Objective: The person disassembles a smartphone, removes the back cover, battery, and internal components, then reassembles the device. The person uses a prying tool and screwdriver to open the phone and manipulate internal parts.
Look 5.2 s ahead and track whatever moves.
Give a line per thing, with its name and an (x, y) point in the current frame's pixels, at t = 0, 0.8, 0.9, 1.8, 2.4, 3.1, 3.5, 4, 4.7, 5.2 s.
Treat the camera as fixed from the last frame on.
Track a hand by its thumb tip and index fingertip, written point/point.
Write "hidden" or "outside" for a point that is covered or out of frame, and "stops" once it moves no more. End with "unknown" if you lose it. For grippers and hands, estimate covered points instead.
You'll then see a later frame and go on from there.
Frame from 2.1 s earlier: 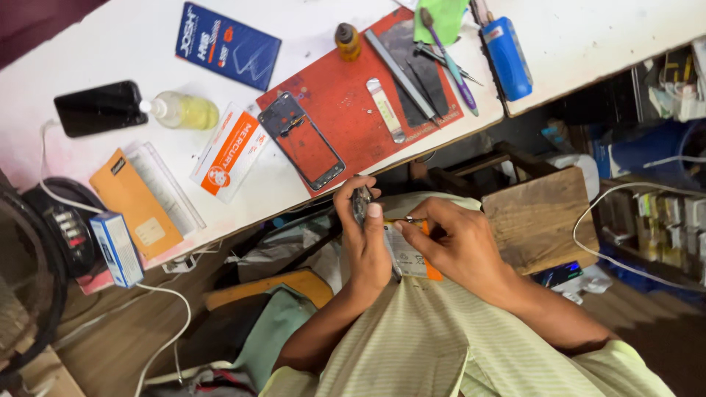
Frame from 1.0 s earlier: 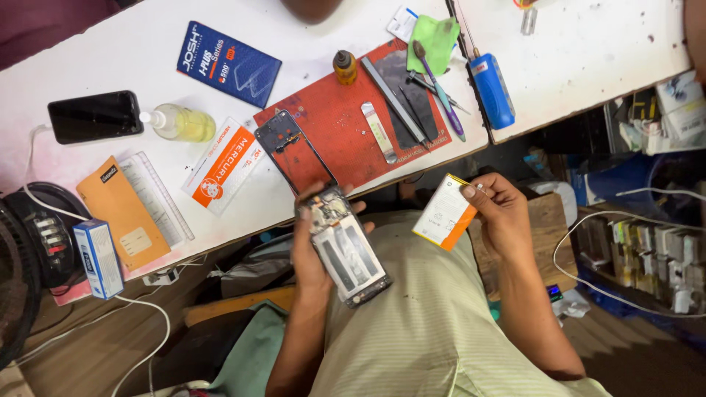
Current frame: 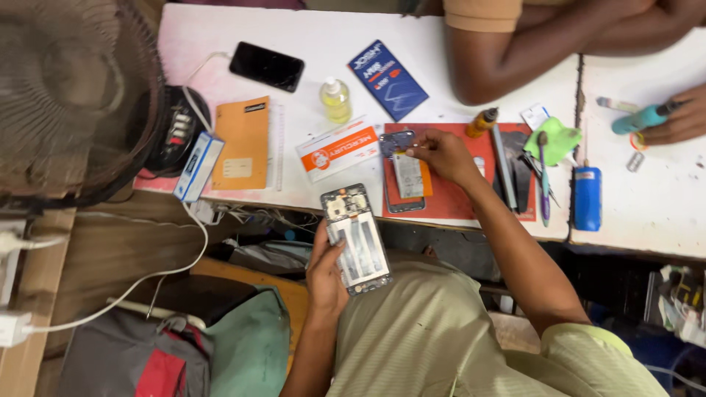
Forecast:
opened smartphone body with black screen: (355, 239) (359, 240) (361, 239) (437, 240) (434, 225) (466, 229) (475, 236) stops
small metal razor blade: (635, 161) (635, 161) (635, 161) (635, 161) (599, 231) (560, 244) (508, 236) (490, 231) (487, 234) (488, 238)
left hand: (340, 244)/(336, 213) (357, 239)/(344, 213) (360, 236)/(348, 211) (436, 235)/(438, 207) (431, 222)/(427, 194) (464, 231)/(457, 197) (473, 237)/(471, 210) (474, 241)/(472, 222) (472, 242)/(469, 215) (474, 242)/(471, 216)
right hand: (401, 148)/(407, 144) (426, 220)/(426, 214) (441, 237)/(440, 229) (630, 199)/(636, 167) (596, 257)/(602, 228) (569, 264)/(572, 258) (511, 246)/(518, 238) (498, 236)/(506, 231) (495, 241)/(501, 235) (493, 245)/(499, 239)

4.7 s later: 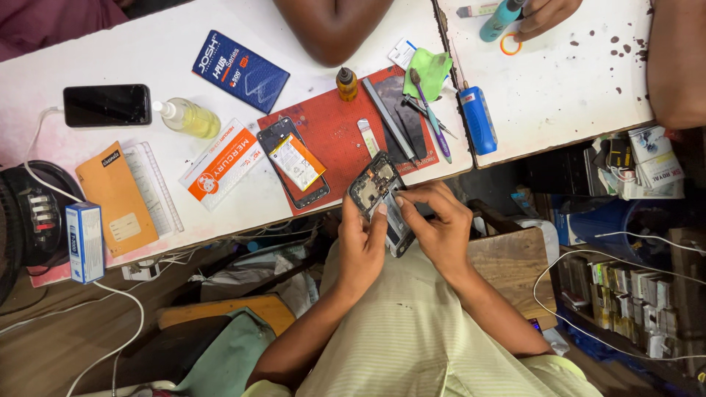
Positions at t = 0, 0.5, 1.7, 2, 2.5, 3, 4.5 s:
opened smartphone body with black screen: (385, 203) (387, 204) (371, 197) (372, 196) (361, 189) (373, 194) (385, 191)
small metal razor blade: (394, 196) (397, 199) (397, 215) (399, 219) (398, 225) (396, 200) (383, 201)
left hand: (383, 209)/(371, 183) (384, 209)/(374, 183) (368, 196)/(355, 167) (368, 195)/(354, 165) (357, 190)/(339, 154) (366, 200)/(353, 164) (380, 205)/(372, 174)
right hand: (402, 200)/(404, 193) (403, 204)/(406, 197) (402, 219)/(404, 211) (405, 223)/(406, 216) (405, 229)/(405, 223) (405, 207)/(408, 196) (395, 205)/(397, 196)

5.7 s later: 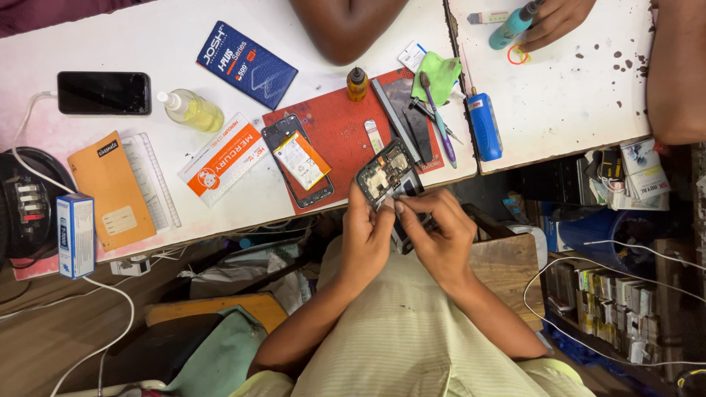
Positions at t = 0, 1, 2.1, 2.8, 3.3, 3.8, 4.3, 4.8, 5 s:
small metal razor blade: (394, 201) (395, 203) (403, 212) (404, 213) (405, 220) (401, 227) (400, 228) (423, 217) (449, 202)
left hand: (389, 201)/(382, 175) (394, 205)/(382, 180) (392, 198)/(382, 172) (391, 195)/(382, 167) (387, 187)/(375, 157) (382, 180)/(364, 146) (383, 181)/(368, 145) (380, 180)/(373, 147) (372, 184)/(365, 147)
right hand: (402, 205)/(408, 198) (402, 207)/(407, 202) (409, 215)/(412, 212) (410, 219)/(415, 215) (412, 226)/(414, 221) (405, 229)/(409, 228) (404, 230)/(408, 229) (426, 223)/(434, 218) (451, 208)/(460, 202)

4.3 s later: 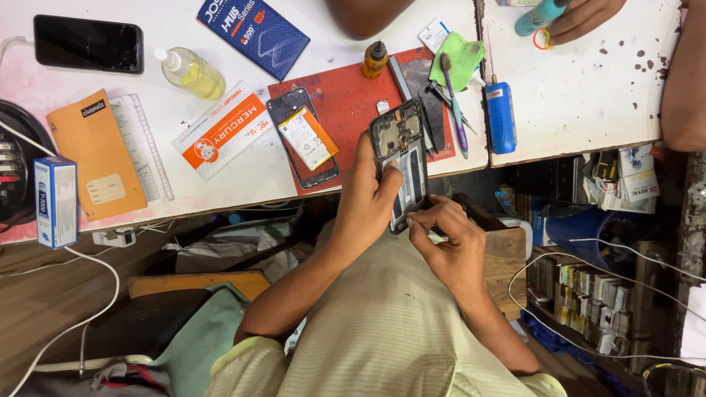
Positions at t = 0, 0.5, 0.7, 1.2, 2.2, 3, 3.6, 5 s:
opened smartphone body with black screen: (402, 165) (398, 172) (393, 175) (390, 185) (392, 187) (396, 195) (374, 183) (344, 184)
small metal razor blade: (407, 217) (433, 208) (459, 195) (427, 154) hidden hidden (429, 204) (419, 147)
left hand: (395, 167)/(382, 128) (391, 166)/(387, 130) (382, 169)/(378, 130) (380, 179)/(376, 141) (391, 189)/(377, 145) (389, 189)/(382, 161) (364, 173)/(359, 136) (331, 162)/(330, 135)
right hand: (412, 219)/(416, 218) (434, 213)/(442, 209) (460, 200)/(469, 194) (431, 154)/(437, 148) (398, 204)/(406, 187) (401, 195)/(406, 186) (437, 208)/(443, 202) (401, 186)/(411, 152)

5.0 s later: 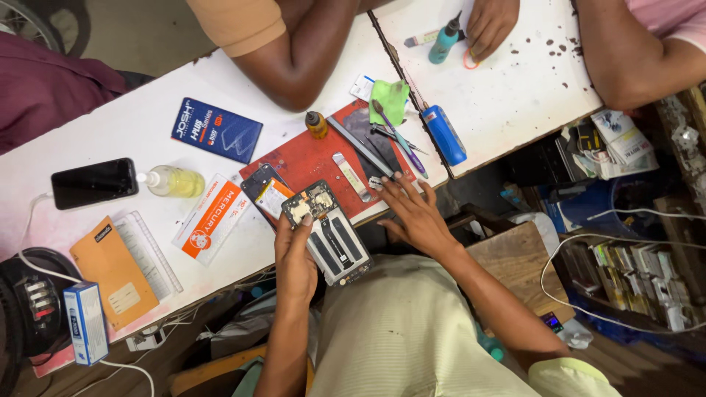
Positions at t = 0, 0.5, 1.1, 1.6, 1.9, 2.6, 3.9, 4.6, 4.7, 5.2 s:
opened smartphone body with black screen: (325, 234) (315, 241) (291, 255) (324, 247) (343, 242) (347, 240) (343, 249) (331, 245) stops
left hand: (306, 219)/(302, 195) (293, 228)/(289, 206) (265, 245)/(261, 227) (314, 240)/(301, 218) (341, 245)/(329, 224) (346, 242)/(334, 220) (331, 239)/(320, 212) (319, 240)/(298, 207) stops
right hand: (383, 219)/(380, 187) (393, 215)/(384, 194) (387, 213)/(382, 191) (354, 238)/(348, 222) (353, 237)/(351, 226) (357, 235)/(357, 224) (367, 252)/(365, 243) (372, 278)/(363, 270) (372, 277)/(364, 269) (381, 256)/(368, 241)

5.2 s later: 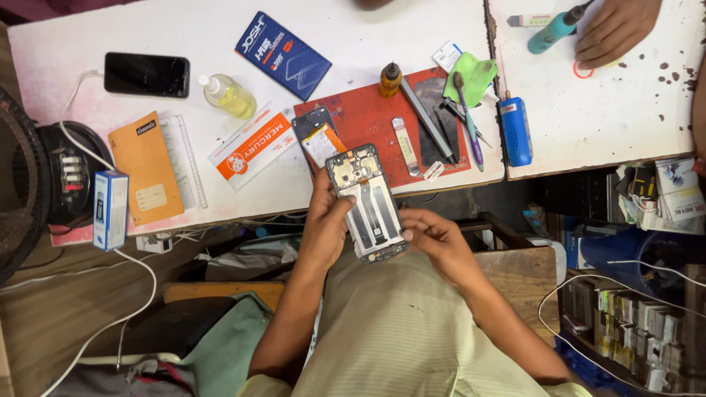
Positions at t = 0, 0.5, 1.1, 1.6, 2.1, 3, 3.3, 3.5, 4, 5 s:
opened smartphone body with black screen: (366, 204) (366, 207) (374, 246) (368, 240) (383, 248) (387, 260) (380, 263) (382, 264) (380, 262) (409, 243)
small metal razor blade: (434, 171) (434, 171) (431, 171) (451, 173) (472, 176) (430, 220) (422, 235) (418, 234) (416, 234) (443, 224)
left hand: (352, 199)/(343, 160) (374, 196)/(348, 159) (363, 231)/(370, 185) (325, 201)/(366, 182) (336, 207)/(382, 190) (380, 226)/(378, 205) (369, 238)/(370, 211) (368, 241)/(366, 214) (369, 241)/(363, 213) (407, 197)/(410, 183)
right hand: (408, 234)/(398, 215) (394, 252)/(392, 227) (427, 183)/(439, 160) (440, 174)/(444, 164) (481, 178)/(482, 163) (442, 228)/(448, 206) (424, 251)/(426, 239) (415, 255)/(418, 240) (411, 254)/(415, 241) (446, 240)/(436, 223)

